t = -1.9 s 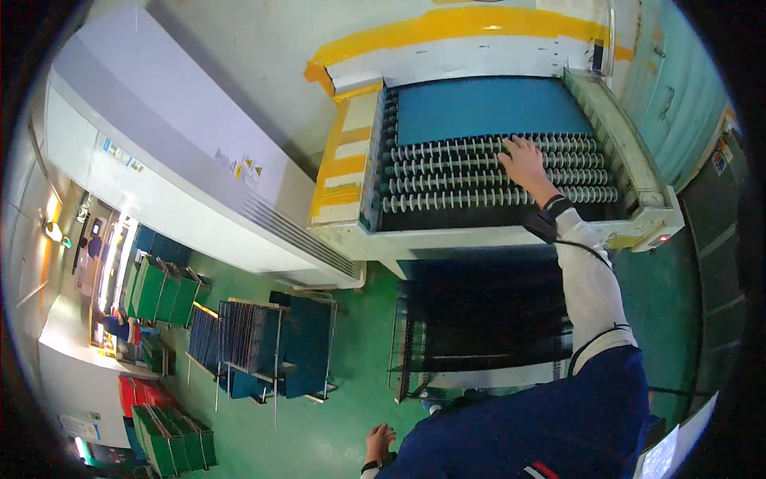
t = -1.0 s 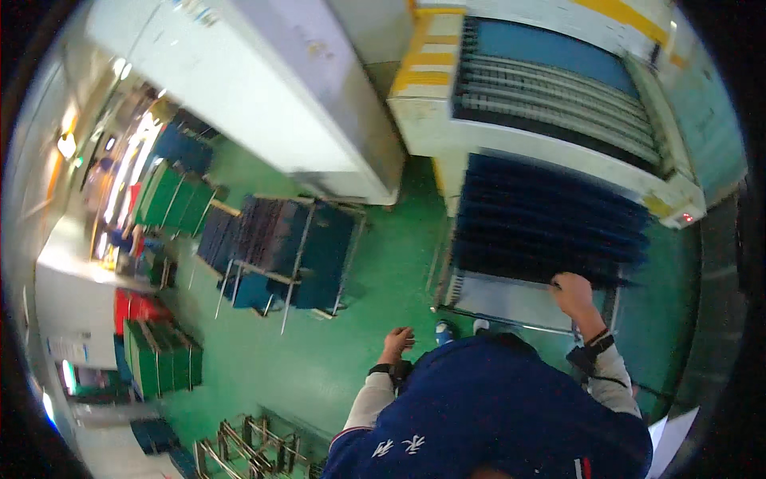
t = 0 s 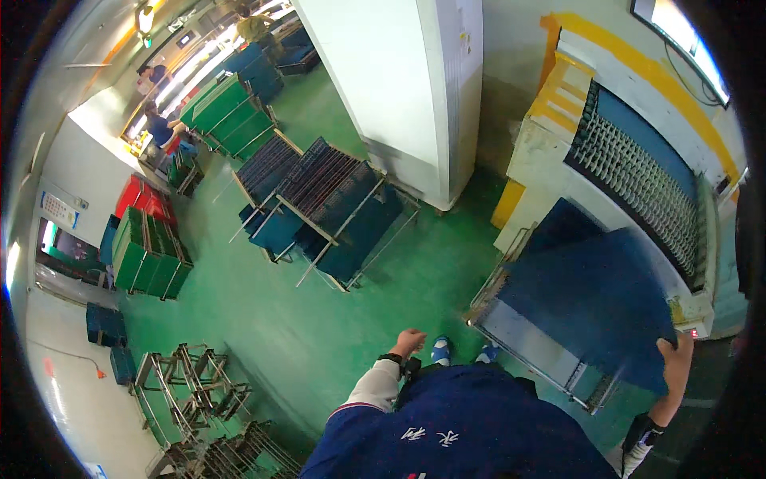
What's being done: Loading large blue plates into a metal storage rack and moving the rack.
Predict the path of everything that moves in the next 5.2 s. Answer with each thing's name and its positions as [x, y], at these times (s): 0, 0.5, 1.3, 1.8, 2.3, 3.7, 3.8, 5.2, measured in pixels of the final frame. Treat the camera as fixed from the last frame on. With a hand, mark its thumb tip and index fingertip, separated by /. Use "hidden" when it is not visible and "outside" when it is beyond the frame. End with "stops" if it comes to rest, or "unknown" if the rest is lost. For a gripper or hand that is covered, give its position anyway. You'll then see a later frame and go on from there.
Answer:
large blue plate: [586, 305] [652, 227] [643, 215] [641, 207] [642, 199] [648, 167] stops
large blue plate: hidden hidden hidden hidden hidden [556, 312] [557, 311] [574, 310]
right hand: [663, 346]/[673, 331] [684, 321]/[681, 310] [657, 263]/[655, 260] [639, 251]/[629, 256] [638, 238]/[628, 243] [582, 326]/[588, 324] [583, 325]/[589, 322] [634, 344]/[641, 333]

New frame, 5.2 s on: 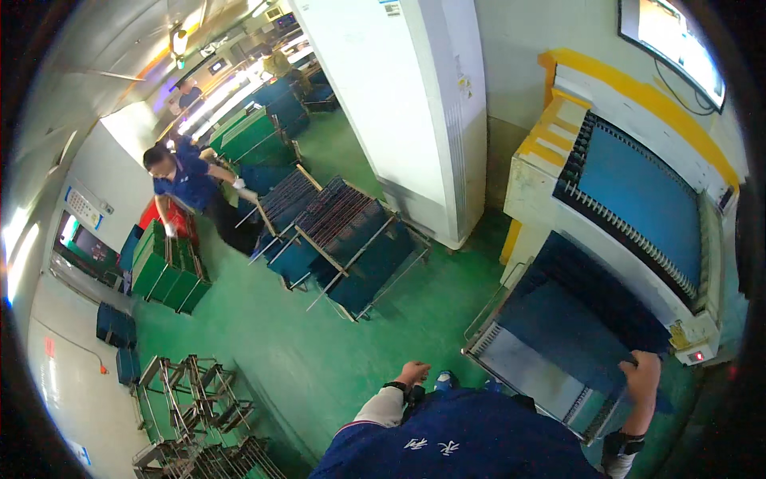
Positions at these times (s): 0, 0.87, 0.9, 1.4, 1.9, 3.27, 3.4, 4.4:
large blue plate: [565, 338] [625, 299] [628, 299] [627, 295] [633, 286] [636, 275] [636, 273] [639, 263]
left hand: [430, 365]/[429, 367] [442, 354]/[440, 356] [442, 354]/[440, 356] [445, 350]/[444, 352] [442, 352]/[440, 353] stops
right hand: [627, 370]/[635, 359] [635, 361]/[638, 354] [633, 361]/[635, 355] [617, 359]/[616, 356] [621, 348]/[620, 347] [627, 333]/[624, 332] [627, 331]/[624, 331] [633, 319]/[630, 319]

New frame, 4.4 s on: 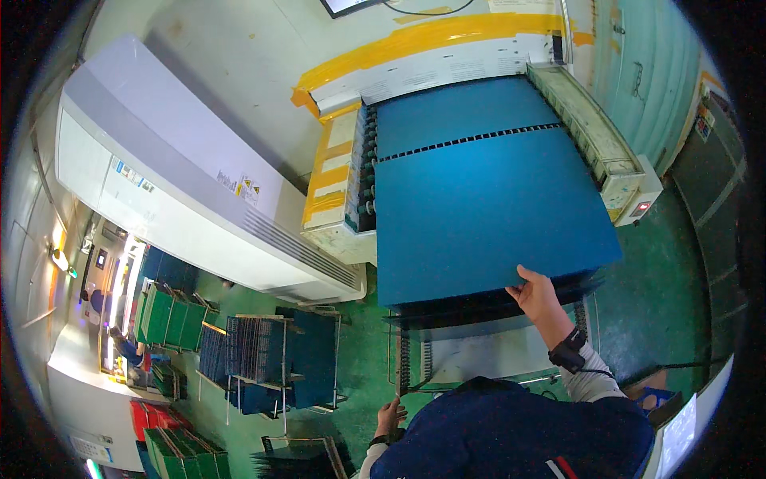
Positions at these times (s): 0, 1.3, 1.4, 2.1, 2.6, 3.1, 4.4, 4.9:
large blue plate: [488, 213] [467, 201] [464, 200] [447, 217] [454, 194] [452, 191] [393, 213] [393, 213]
left hand: [396, 399]/[399, 403] [397, 403]/[400, 406] [399, 402]/[402, 406] [402, 401]/[406, 406] [400, 404]/[404, 407] [399, 405]/[403, 407] [395, 419]/[400, 422] [394, 420]/[398, 422]
right hand: [521, 266]/[519, 267] [515, 248]/[514, 248] [517, 245]/[516, 245] [522, 229]/[518, 231] [516, 224]/[515, 226] [512, 217]/[512, 222] [491, 309]/[496, 294] [495, 319]/[500, 306]

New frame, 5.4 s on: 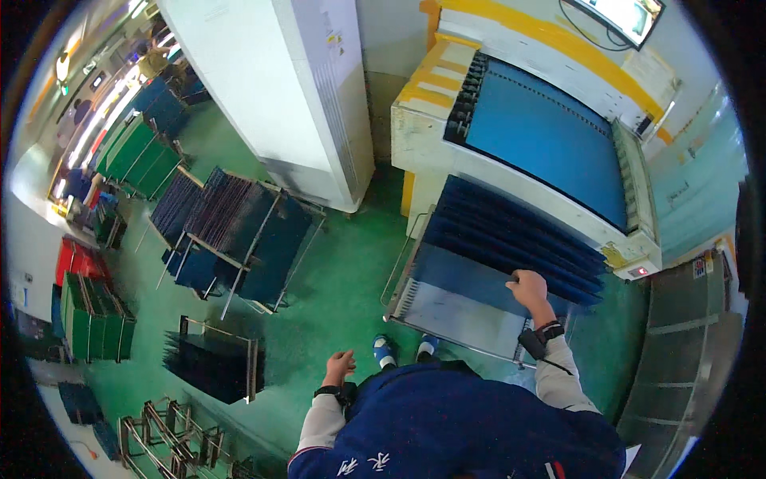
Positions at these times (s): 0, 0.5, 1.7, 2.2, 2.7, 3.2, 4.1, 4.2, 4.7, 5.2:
metal storage rack with blue plates: [491, 267] [491, 267] [491, 267] [491, 267] [491, 267] [491, 267] [491, 267] [491, 267] [484, 284] [473, 316]
left hand: [351, 351]/[351, 355] [353, 351]/[353, 354] outside outside outside outside [390, 282]/[382, 273] [397, 280]/[386, 272] [392, 282]/[382, 278] [380, 309]/[371, 304]
right hand: [509, 286]/[515, 281] [508, 288]/[514, 283] [514, 280]/[520, 268] [515, 278]/[523, 264] [516, 278]/[524, 265] [515, 280]/[523, 268] [604, 325]/[603, 324] [592, 340]/[592, 342] [555, 351]/[554, 358] [536, 386]/[537, 390]

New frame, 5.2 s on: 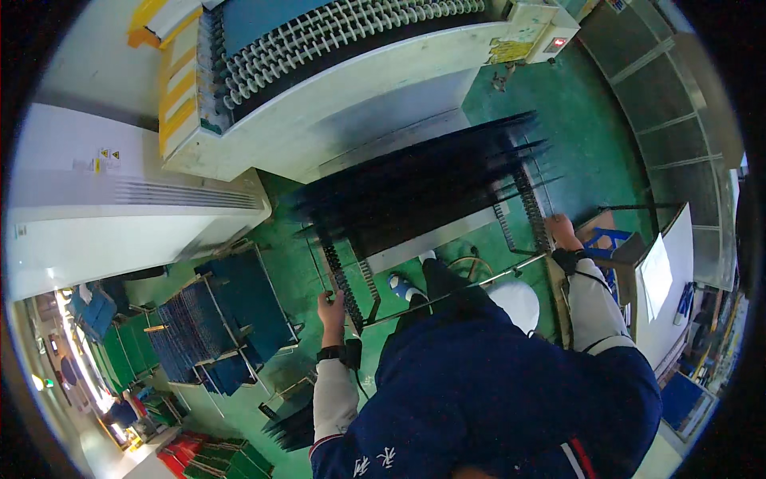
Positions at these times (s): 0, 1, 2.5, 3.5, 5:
large blue plate: [425, 218] [420, 223] [386, 39] [353, 48] [343, 25]
right hand: [543, 223]/[548, 224] [457, 241]/[456, 227] [557, 94]/[541, 75] [406, 81]/[407, 86] [391, 60]/[387, 72]

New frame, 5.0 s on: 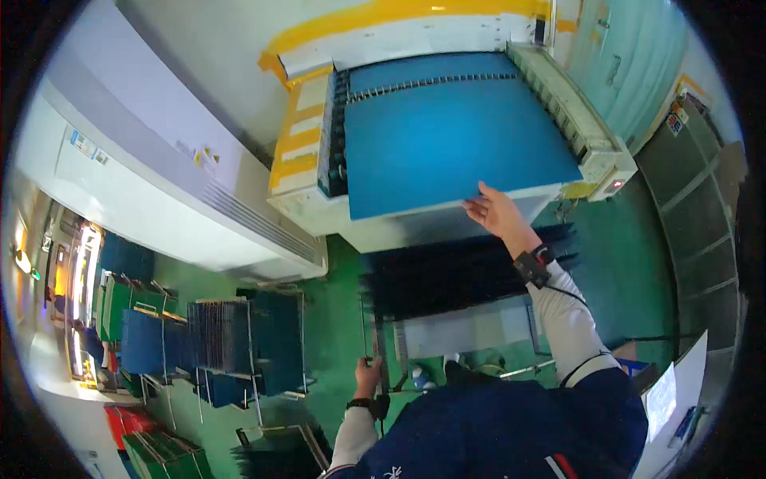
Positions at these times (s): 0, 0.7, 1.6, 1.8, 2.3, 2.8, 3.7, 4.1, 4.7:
large blue plate: [452, 144] [427, 131] [427, 131] [427, 131] [427, 131] [427, 131] [427, 131] [427, 131] hidden
large blue plate: [464, 311] [464, 311] [467, 295] [469, 298] [471, 294] [467, 287] [468, 278] [471, 208] [439, 115]
left hand: [379, 363]/[370, 364] [378, 358]/[370, 361] [381, 358]/[370, 359] [381, 356]/[370, 357] [385, 354]/[373, 355] [392, 357]/[372, 354] [393, 354]/[376, 353] [388, 360]/[372, 356] [386, 365]/[371, 362]
right hand: [481, 185]/[475, 193] [479, 312]/[473, 282] [487, 302]/[491, 297] [487, 301]/[491, 295] [490, 297]/[495, 288] [490, 292]/[495, 282] [517, 287]/[518, 275] [609, 186]/[601, 153] [574, 94]/[567, 68]

